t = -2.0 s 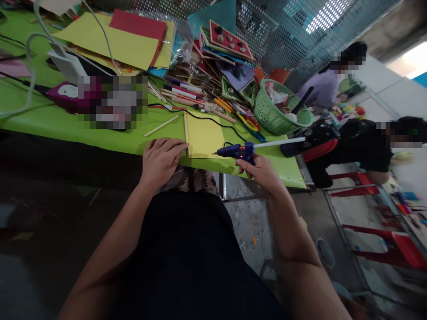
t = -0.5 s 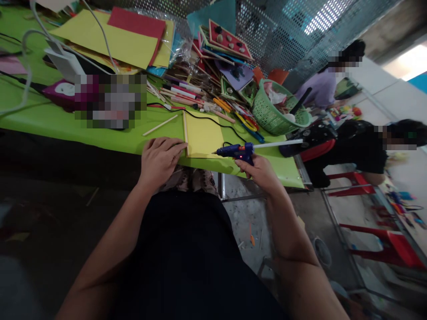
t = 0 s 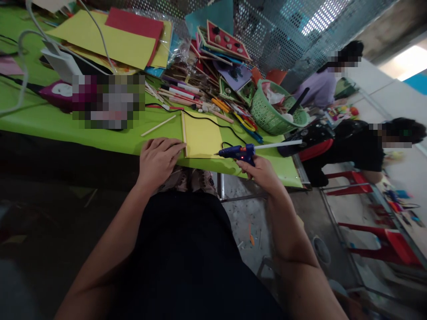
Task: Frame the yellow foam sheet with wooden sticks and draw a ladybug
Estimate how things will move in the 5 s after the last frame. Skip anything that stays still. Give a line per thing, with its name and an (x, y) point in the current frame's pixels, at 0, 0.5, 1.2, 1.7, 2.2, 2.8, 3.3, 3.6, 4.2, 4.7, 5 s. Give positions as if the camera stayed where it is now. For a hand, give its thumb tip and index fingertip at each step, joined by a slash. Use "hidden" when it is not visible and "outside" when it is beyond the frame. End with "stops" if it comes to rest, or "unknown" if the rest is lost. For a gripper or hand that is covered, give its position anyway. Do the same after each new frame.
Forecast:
right hand: (235, 161)/(239, 167) (234, 160)/(239, 165) (235, 161)/(241, 167) (241, 159)/(245, 165) (240, 160)/(246, 169) (239, 161)/(245, 169) (241, 161)/(249, 170) (240, 161)/(247, 168) stops

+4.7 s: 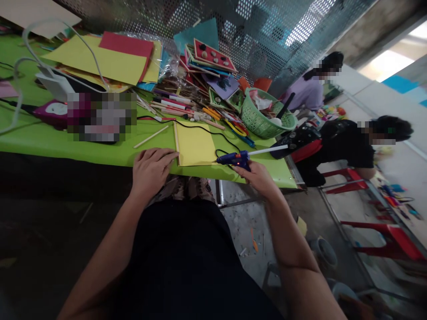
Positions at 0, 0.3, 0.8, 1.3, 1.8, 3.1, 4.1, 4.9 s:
blue hot glue gun: (236, 159) (236, 158) (241, 159) (242, 160) (243, 159) (235, 158) (266, 159) (268, 161)
short wooden stick: (151, 137) (151, 137) (151, 137) (151, 137) (151, 137) (151, 137) (153, 135) (199, 160)
left hand: (171, 162)/(180, 153) (171, 161)/(180, 154) (172, 161)/(180, 154) (172, 160)/(180, 153) (172, 160)/(179, 153) (172, 160)/(180, 153) (146, 138)/(146, 138) (188, 159)/(189, 163)
right hand: (233, 167)/(238, 173) (234, 166)/(238, 172) (238, 166)/(244, 174) (237, 166)/(242, 173) (240, 166)/(245, 173) (232, 167)/(238, 173) (270, 161)/(274, 169) (206, 158)/(202, 160)

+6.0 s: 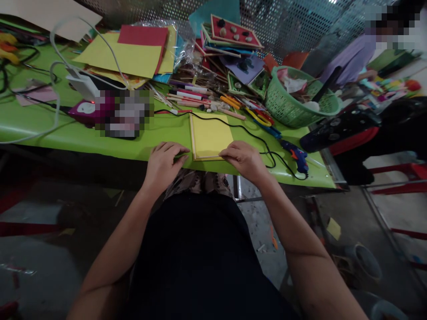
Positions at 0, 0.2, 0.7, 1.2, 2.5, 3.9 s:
left hand: (185, 155)/(188, 154) (188, 157)/(191, 157) (192, 159)/(198, 153) (194, 159)/(200, 157) (194, 158)/(200, 157) (190, 159)/(200, 156)
right hand: (224, 155)/(218, 158) (224, 155)/(218, 159) (223, 154)/(216, 158) (241, 150)/(234, 150) (238, 161)/(231, 158) (234, 163)/(227, 154)

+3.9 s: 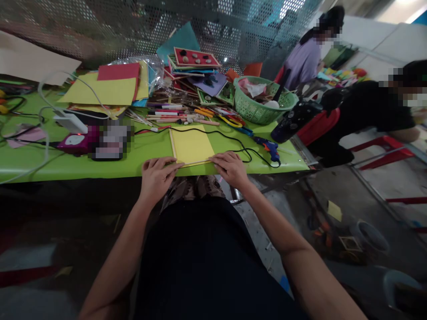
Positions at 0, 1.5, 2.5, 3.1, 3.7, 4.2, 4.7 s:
short wooden stick: (196, 163) (176, 165) (169, 153) stops
long wooden chopstick: hidden hidden hidden hidden (218, 114) (211, 125) (234, 125)
long wooden chopstick: hidden hidden hidden hidden (218, 115) (211, 126) (233, 125)
left hand: (174, 169)/(183, 164) (164, 148)/(173, 146) unknown
right hand: (215, 165)/(208, 158) (217, 144)/(213, 141) (222, 160)/(219, 148) (226, 130)/(221, 123) (235, 98)/(228, 108) (216, 117)/(212, 122) (268, 104)/(263, 109)

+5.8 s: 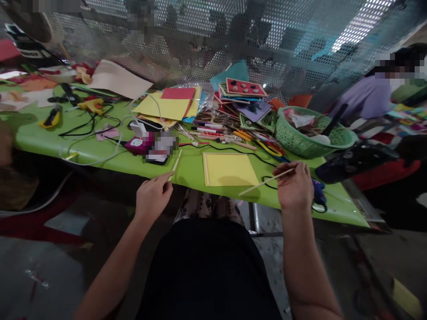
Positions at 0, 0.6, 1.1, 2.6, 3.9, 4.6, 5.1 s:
long wooden chopstick: (267, 181) hidden hidden (235, 157) (227, 175) (227, 180) (227, 181)
long wooden chopstick: (175, 166) (184, 156) stops
left hand: (169, 182)/(175, 173) (186, 170)/(184, 163) (185, 171)/(184, 167) (218, 168)/(218, 171) (210, 170)/(215, 165) (200, 171)/(212, 168) (201, 171)/(211, 169)
right hand: (300, 160)/(291, 166) (185, 158)/(178, 163) (173, 148)/(169, 154) (255, 137)/(246, 144) (238, 175)/(236, 177) (234, 179)/(230, 179) (234, 181)/(229, 181)

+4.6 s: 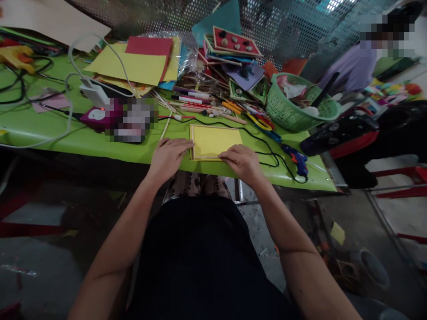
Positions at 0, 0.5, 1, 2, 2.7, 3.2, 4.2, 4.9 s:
long wooden chopstick: (215, 158) (215, 159) (214, 159) (224, 158) (223, 158) (223, 156) (195, 152) (177, 147)
left hand: (184, 150)/(197, 146) (185, 150)/(197, 147) (194, 156)/(196, 157) (194, 153)/(194, 155) (194, 153)/(194, 155) (193, 154)/(193, 152) (231, 153)/(226, 158) (212, 137)/(211, 144)
right hand: (222, 157)/(217, 158) (222, 159)/(216, 160) (222, 158)/(217, 157) (251, 158)/(247, 159) (251, 158)/(248, 160) (253, 158)/(251, 160) (238, 152)/(236, 156) (228, 101)/(225, 96)

